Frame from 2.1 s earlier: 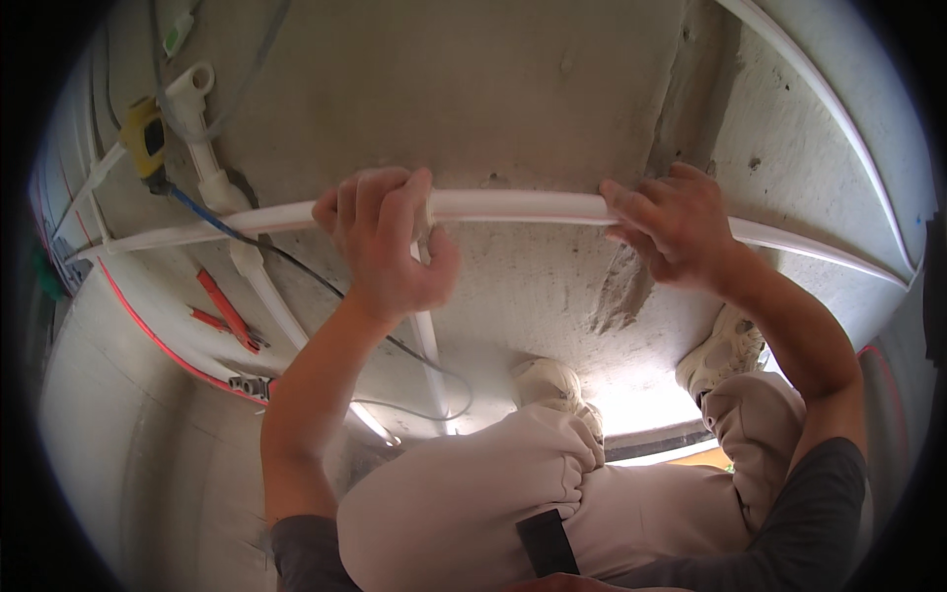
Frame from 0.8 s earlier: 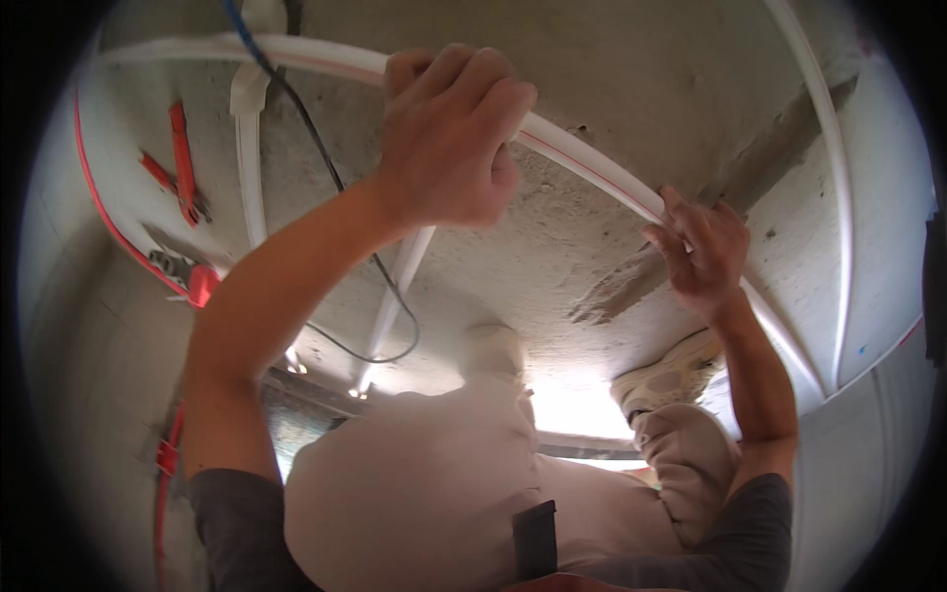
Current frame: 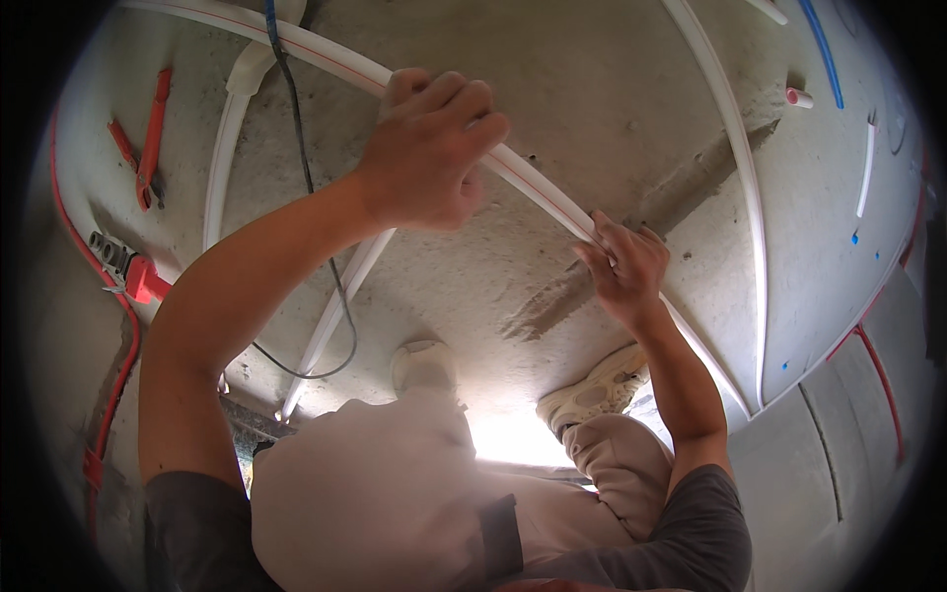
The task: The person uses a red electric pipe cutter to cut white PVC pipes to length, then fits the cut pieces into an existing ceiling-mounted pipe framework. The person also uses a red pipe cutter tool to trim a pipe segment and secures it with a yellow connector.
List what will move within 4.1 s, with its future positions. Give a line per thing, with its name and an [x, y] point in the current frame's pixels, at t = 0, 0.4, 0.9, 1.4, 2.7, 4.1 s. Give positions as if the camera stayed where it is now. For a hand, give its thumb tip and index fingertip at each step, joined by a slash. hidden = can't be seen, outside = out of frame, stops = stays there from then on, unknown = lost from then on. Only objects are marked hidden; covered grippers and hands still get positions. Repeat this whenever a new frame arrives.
long white L-shaped pipe with tee fitting: [536, 185] [537, 182] [542, 184] [540, 173] [533, 184] [568, 221]
left hand: [453, 160]/[495, 133] [456, 160]/[493, 135] [474, 162]/[495, 135] [471, 155]/[489, 128] [453, 153]/[491, 126] [474, 165]/[508, 148]
right hand: [580, 244]/[594, 218] [581, 243]/[595, 216] [586, 240]/[599, 215] [582, 232]/[594, 209] [570, 237]/[588, 225] [606, 280]/[626, 253]

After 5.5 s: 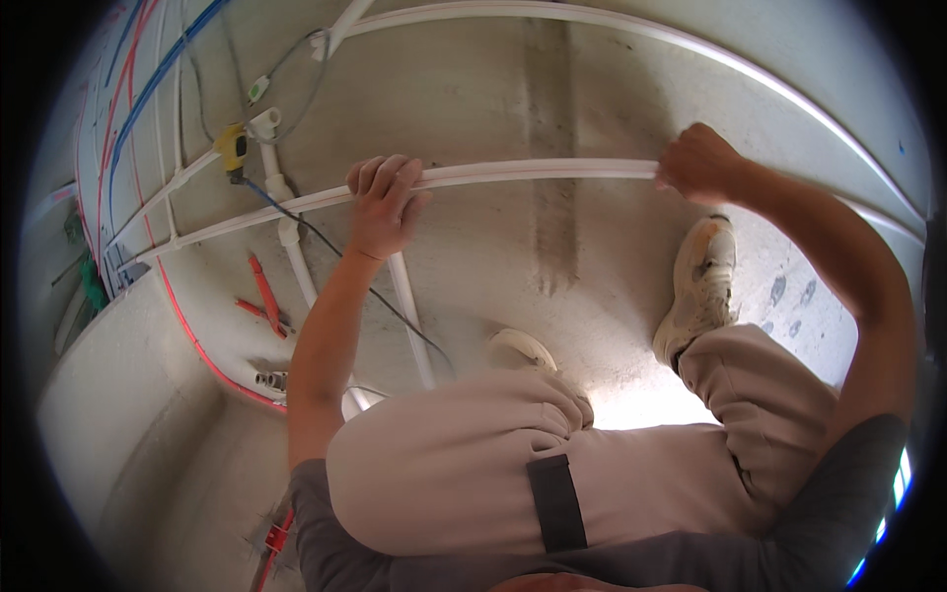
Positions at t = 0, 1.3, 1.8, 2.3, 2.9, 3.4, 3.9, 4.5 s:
long white L-shaped pipe with tee fitting: [540, 169] [501, 172] [510, 169] [570, 153] [545, 152] [540, 176] [531, 188] [528, 180]
left hand: [419, 191]/[416, 165] [394, 190]/[397, 172] [408, 193]/[404, 175] [452, 194]/[440, 159] [369, 180]/[362, 179] [373, 138]/[365, 151] [367, 142]/[362, 156] [365, 144]/[360, 156]
right hand: [670, 181]/[670, 185] [672, 177]/[690, 172] [674, 176]/[689, 169] [673, 172]/[690, 172] [671, 177]/[691, 169] [669, 185]/[688, 177] [667, 186]/[687, 176] [663, 183]/[681, 170]

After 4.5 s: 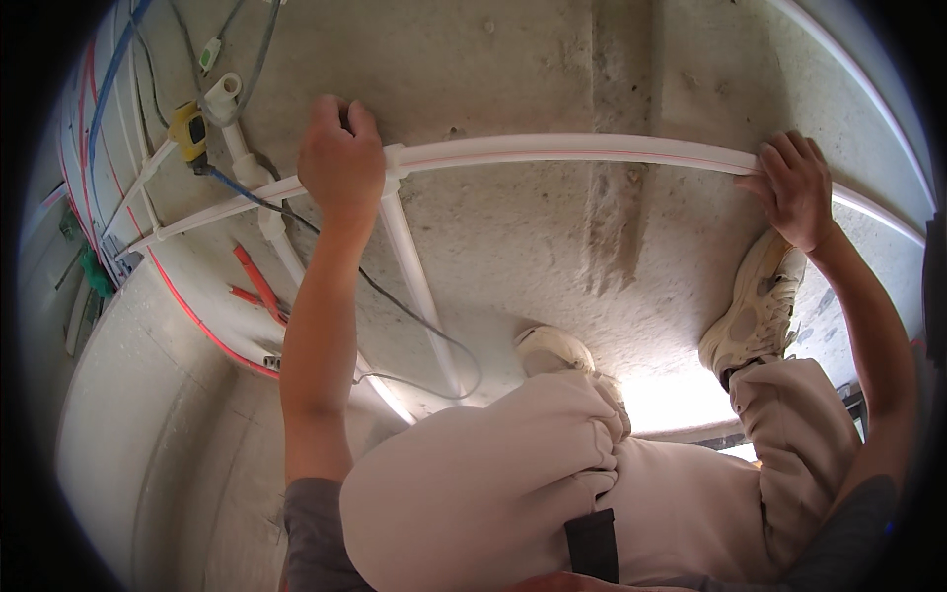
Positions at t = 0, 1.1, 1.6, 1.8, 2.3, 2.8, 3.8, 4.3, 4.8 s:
long white L-shaped pipe with tee fitting: [577, 147] [583, 165] [594, 148] [606, 151] [626, 134] [756, 145] [724, 187] stops
left hand: [354, 104]/[350, 119] [356, 107]/[353, 122] [363, 102]/[360, 117] [368, 107]/[363, 124] [341, 106]/[339, 115] [334, 102]/[327, 109] [498, 184]/[473, 190] [419, 268]/[394, 237] [504, 522]/[508, 486]
right hand: [744, 174]/[768, 166] [728, 183]/[751, 171] [723, 178]/[748, 167] [724, 179]/[745, 168] [692, 171]/[711, 154] [680, 165]/[691, 134] [842, 149]/[835, 120] [796, 163]/[788, 150] unknown

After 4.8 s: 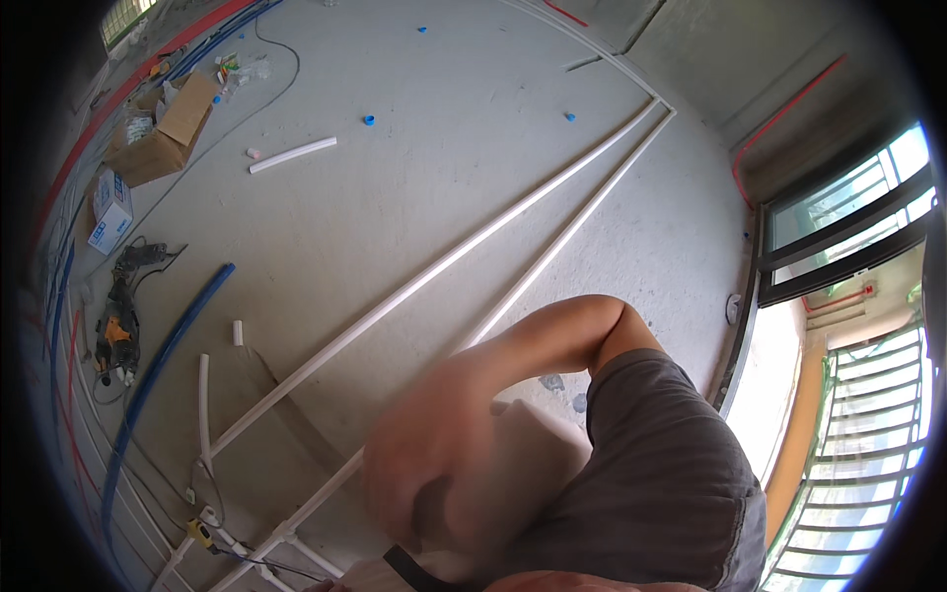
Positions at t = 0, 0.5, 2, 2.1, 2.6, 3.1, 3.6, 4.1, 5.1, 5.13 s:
long white L-shaped pipe with open ends: [444, 262] [444, 262] [361, 374] [364, 380] [337, 404] [341, 394] [609, 190] stops
left hand: outside outside [304, 431]/[293, 420] [303, 440]/[293, 433] [283, 464]/[274, 457] [291, 480]/[276, 467] [381, 587]/[368, 579] outside outside outside
right hand: [462, 537]/[415, 535] [377, 563]/[378, 539] [409, 299]/[416, 316] [408, 305]/[412, 322] [393, 337]/[396, 347] [382, 363]/[386, 378] [519, 579]/[515, 552] [713, 580]/[684, 567] [675, 61]/[673, 74] [664, 53]/[661, 61]

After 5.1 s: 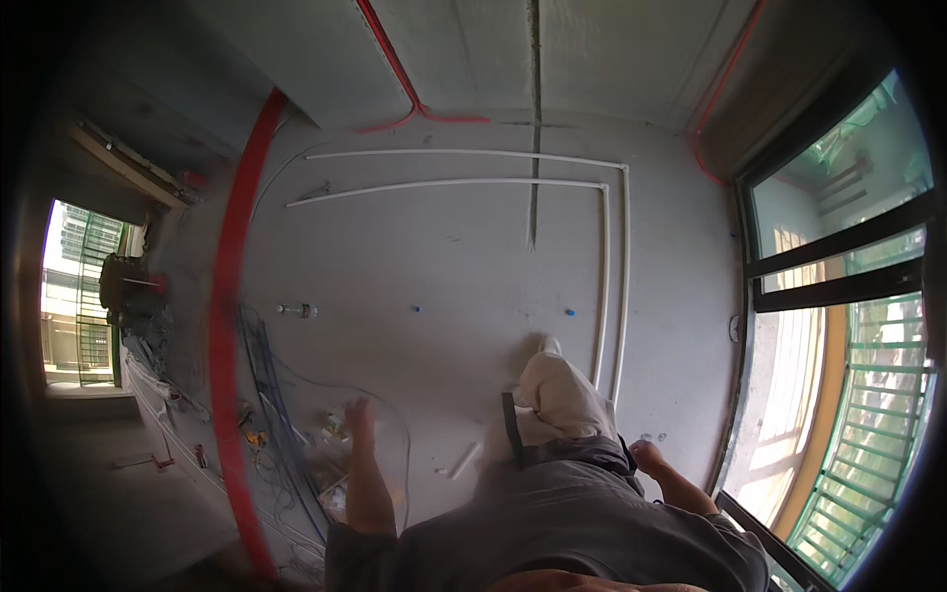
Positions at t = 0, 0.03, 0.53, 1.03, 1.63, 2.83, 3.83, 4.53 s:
long white L-shaped pipe with tee fitting: [624, 252] [624, 252] [624, 252] [624, 252] [624, 252] [462, 173] [412, 163] [412, 163]
left hand: [377, 410]/[378, 413] [367, 397]/[368, 400] [375, 346]/[375, 351] [305, 207]/[308, 210] [385, 171]/[391, 165] [406, 174]/[409, 167] [330, 191]/[322, 194] [315, 208]/[312, 208]
right hand: [629, 458]/[630, 457] [624, 451]/[624, 450] [557, 282]/[554, 287] [479, 260]/[478, 265] [479, 185]/[482, 188] [526, 170]/[524, 179] [506, 174]/[508, 174] [500, 169]/[501, 168]

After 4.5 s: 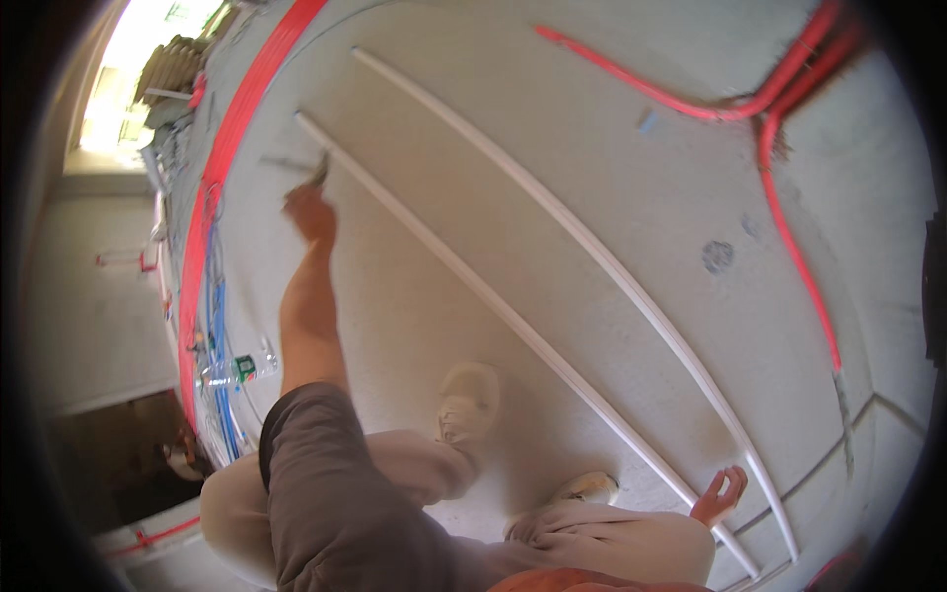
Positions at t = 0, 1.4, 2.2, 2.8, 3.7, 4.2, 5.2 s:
long white L-shaped pipe with open ends: [525, 332] [629, 390] [610, 389] [698, 499] stops
left hand: [315, 195]/[309, 188] [436, 175]/[432, 180] [428, 181]/[426, 197] [521, 74]/[514, 49] [167, 525]/[182, 499] [67, 419]/[61, 380] unknown
right hand: [724, 475]/[727, 473] [739, 517]/[725, 519] [739, 524]/[721, 528] [647, 489]/[645, 474] outside outside outside

